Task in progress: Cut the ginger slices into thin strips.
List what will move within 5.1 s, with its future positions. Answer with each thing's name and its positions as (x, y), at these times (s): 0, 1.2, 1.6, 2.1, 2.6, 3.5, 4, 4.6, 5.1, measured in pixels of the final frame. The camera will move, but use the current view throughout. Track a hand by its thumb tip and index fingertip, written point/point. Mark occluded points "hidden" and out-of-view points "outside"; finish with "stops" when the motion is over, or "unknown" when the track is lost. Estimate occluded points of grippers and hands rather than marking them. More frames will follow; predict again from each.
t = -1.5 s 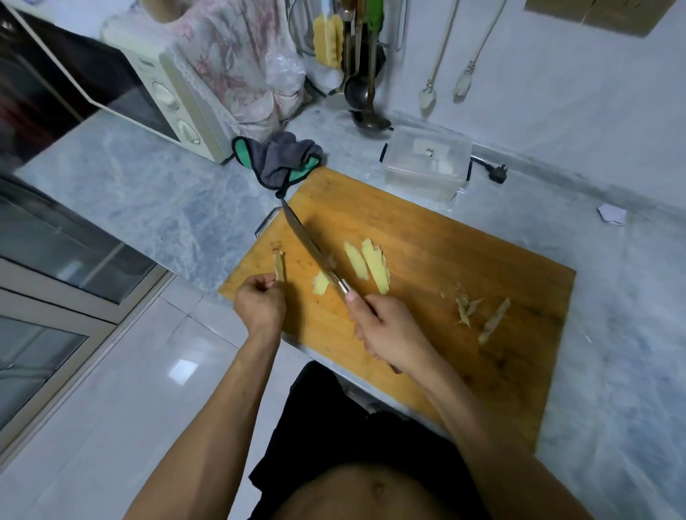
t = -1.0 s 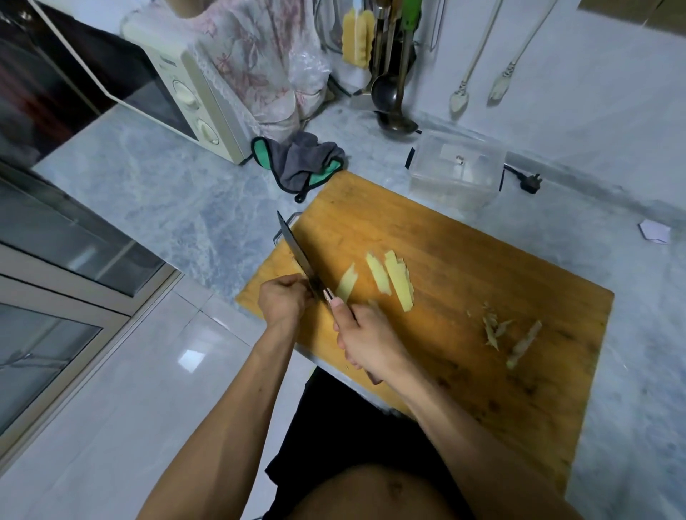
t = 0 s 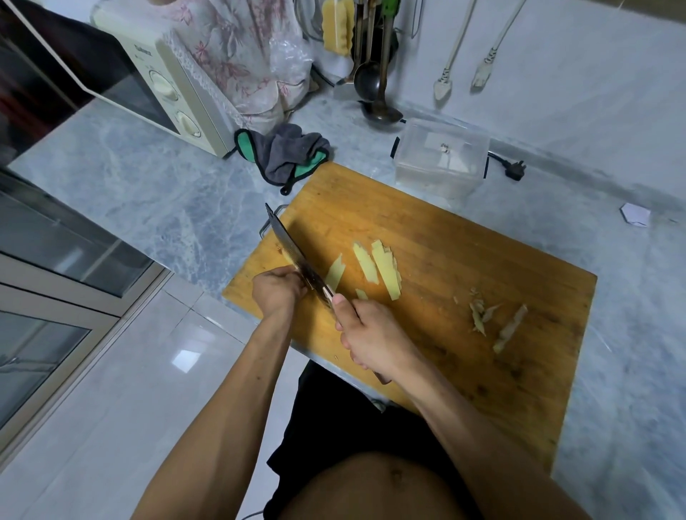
cleaver with striped blade: (304, 266) (303, 254) (307, 260) (311, 259) (311, 261) (317, 258) (337, 248) (350, 246) (361, 238)
thick ginger piece: hidden (293, 259) (293, 259) (294, 259) (297, 271) (288, 268) (305, 260) (314, 256) (326, 265)
left hand: (293, 282)/(300, 272) (297, 277)/(292, 262) (298, 277)/(291, 262) (299, 273)/(293, 261) (290, 269)/(285, 244) (289, 264)/(291, 260) (307, 255)/(309, 249) (317, 252)/(316, 251) (326, 256)/(327, 255)
right hand: (336, 290)/(342, 330) (329, 281)/(330, 321) (334, 285)/(335, 325) (341, 283)/(339, 320) (344, 288)/(341, 325) (360, 286)/(348, 325) (379, 281)/(359, 319) (392, 280)/(371, 314) (398, 276)/(377, 307)

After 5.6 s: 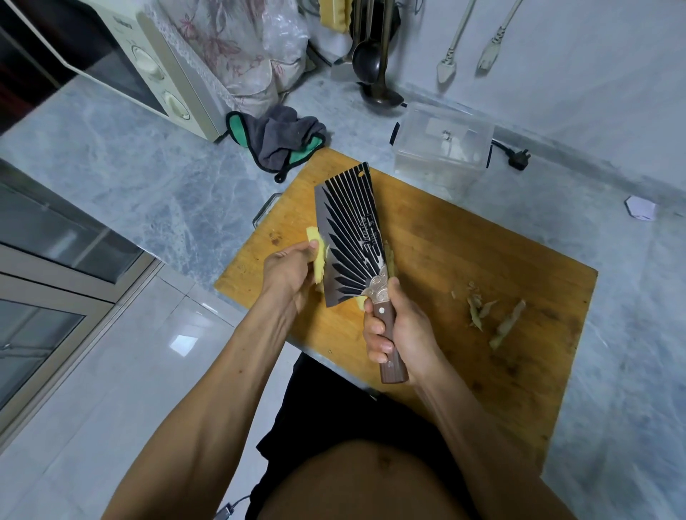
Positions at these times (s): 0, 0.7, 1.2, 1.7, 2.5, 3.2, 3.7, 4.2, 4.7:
cleaver with striped blade: (352, 237) (351, 240) (340, 237) (292, 257) (299, 271) (294, 271) (310, 257) (349, 278) (356, 294)
thick ginger piece: (317, 254) (317, 259) (312, 258) (293, 273) (293, 276) (293, 278) (298, 288) (306, 288) (305, 280)
left hand: (317, 248)/(319, 246) (319, 253)/(321, 251) (310, 255)/(316, 252) (284, 260)/(291, 254) (290, 277)/(302, 266) (288, 282)/(300, 267) (281, 280)/(285, 266) (278, 259)/(287, 258) (358, 267)/(367, 254)
right hand: (391, 274)/(367, 308) (389, 274)/(367, 311) (380, 273)/(358, 313) (319, 290)/(321, 326) (325, 298)/(324, 338) (316, 299)/(319, 336) (334, 283)/(336, 321) (373, 315)/(401, 315) (386, 334)/(402, 310)

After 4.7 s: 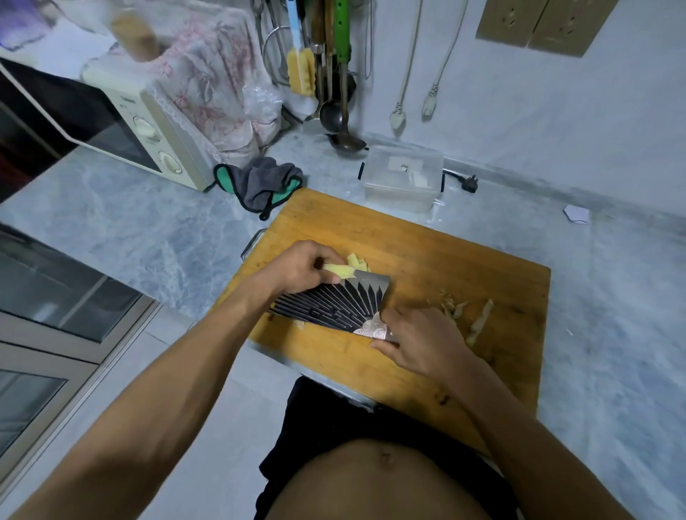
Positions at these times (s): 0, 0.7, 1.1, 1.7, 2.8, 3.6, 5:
cleaver with striped blade: (338, 303) (381, 255) (357, 261) (336, 254) (440, 304) (502, 309) (484, 357)
thick ginger piece: (291, 299) (289, 289) hidden hidden (309, 294) stops
pointed ginger slice: (311, 287) (311, 287) (323, 270) (313, 259) (303, 274) stops
medium ginger slice: (341, 274) (341, 274) (338, 276) hidden (321, 275) stops
long wide ginger slice: (357, 263) (357, 263) (352, 269) (327, 279) (320, 271) stops
thin ginger slice: (339, 270) (299, 290) hidden hidden hidden hidden hidden
left hand: (338, 281)/(345, 269) (299, 294)/(282, 286) (344, 292)/(307, 271) (326, 299)/(320, 268) (374, 332)/(376, 323) (408, 336)/(435, 318) (449, 301)/(476, 291)
right hand: (368, 336)/(381, 314) (391, 288)/(405, 320) (369, 297)/(379, 335) (357, 279)/(360, 322) (467, 352)/(455, 386) (526, 359)/(509, 396) (499, 404)/(514, 395)

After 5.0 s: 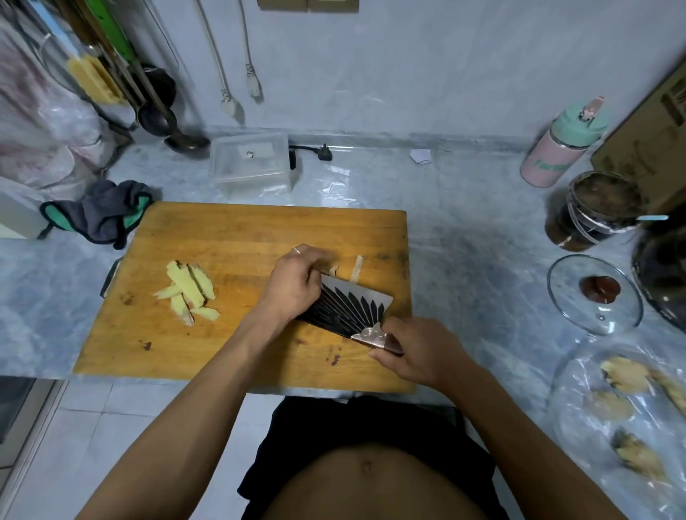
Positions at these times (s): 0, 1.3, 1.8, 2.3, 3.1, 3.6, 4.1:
cleaver with striped blade: (348, 310) (193, 251) (189, 244) (193, 254) stops
pointed ginger slice: (168, 292) (156, 278) stops
long wide ginger slice: (185, 283) (144, 269) (131, 279) (151, 273) (131, 296) (133, 315) (132, 296)
left hand: (308, 270)/(330, 253) (160, 309)/(170, 294) (160, 308)/(170, 294) (139, 284)/(140, 275) (125, 297)/(126, 297) (133, 313)/(131, 321) (140, 312)/(143, 313)
right hand: (366, 346)/(382, 333) (222, 296)/(239, 302) (218, 284)/(233, 292) (227, 289)/(236, 296) (228, 284)/(242, 295) (227, 292)/(242, 297) (220, 288)/(239, 301)

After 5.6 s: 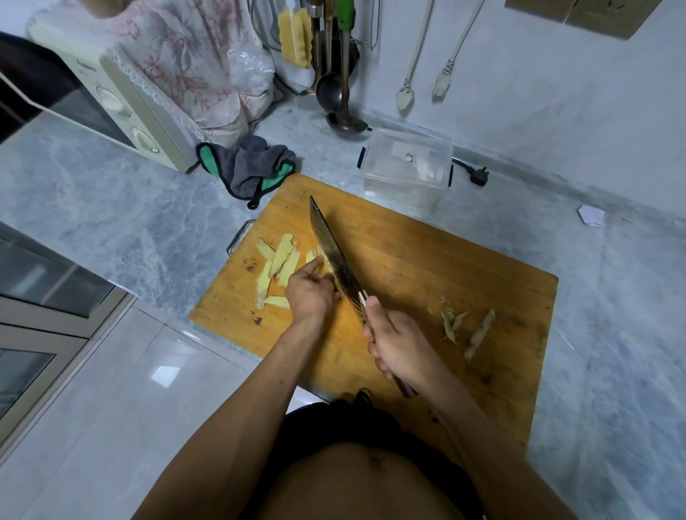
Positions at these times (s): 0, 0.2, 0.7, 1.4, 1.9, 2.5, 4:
cleaver with striped blade: (341, 264) (340, 265) (342, 265) (348, 268) (355, 250) (330, 213) (272, 203)
medium ginger slice: (311, 257) (311, 257) (311, 257) (311, 257) (311, 257) (311, 257) (303, 283)
long wide ginger slice: (325, 265) (324, 265) (327, 266) (327, 274) (313, 278) (301, 300) (249, 302)
long ginger slice: hidden hidden hidden hidden hidden (323, 297) (288, 290)
left hand: (327, 278)/(320, 259) (326, 277)/(320, 258) (326, 278)/(320, 257) (319, 278)/(318, 268) (308, 277)/(305, 273) (314, 298)/(298, 292) (262, 298)/(259, 295)
right hand: (368, 294)/(366, 336) (368, 293)/(366, 336) (370, 295)/(368, 337) (375, 298)/(370, 338) (353, 305)/(373, 326) (322, 289)/(337, 285) (299, 265)/(307, 262)

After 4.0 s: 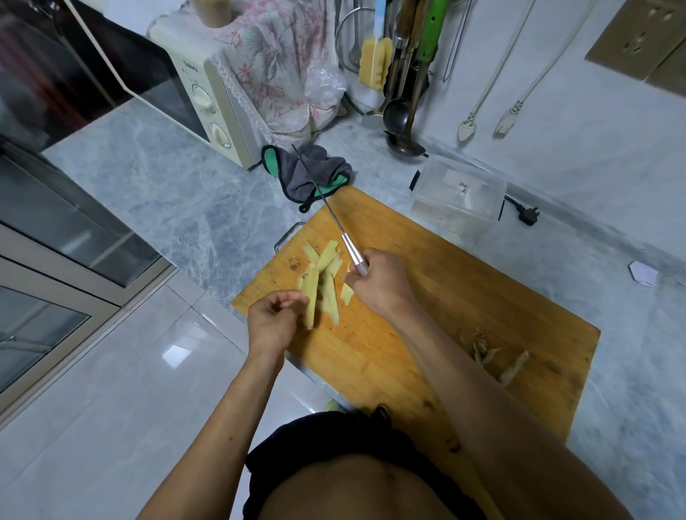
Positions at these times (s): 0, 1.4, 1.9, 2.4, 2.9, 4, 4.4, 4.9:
cleaver with striped blade: (330, 210) (414, 275) (408, 279) (414, 283) (415, 282) (406, 296) (395, 298) (381, 305)
medium ginger slice: (348, 289) (375, 297) (377, 313) (377, 313) hidden hidden hidden hidden
long wide ginger slice: (311, 297) (326, 297) stops
long ginger slice: (330, 299) (330, 299) (337, 286) (373, 298) (388, 306) (390, 316) (387, 316) (385, 310)
left hand: (304, 297)/(302, 294) (371, 307)/(367, 298) (334, 300)/(325, 304) (356, 303)/(355, 300) (376, 310)/(367, 309) (369, 322)/(377, 311) (367, 326)/(376, 314) (370, 333)/(382, 319)
right hand: (344, 272)/(352, 270) (417, 336)/(426, 351) (412, 340)/(422, 353) (417, 344)/(428, 358) (417, 336)/(427, 359) (434, 337)/(428, 372) (425, 333)/(428, 374) (402, 343)/(401, 379)

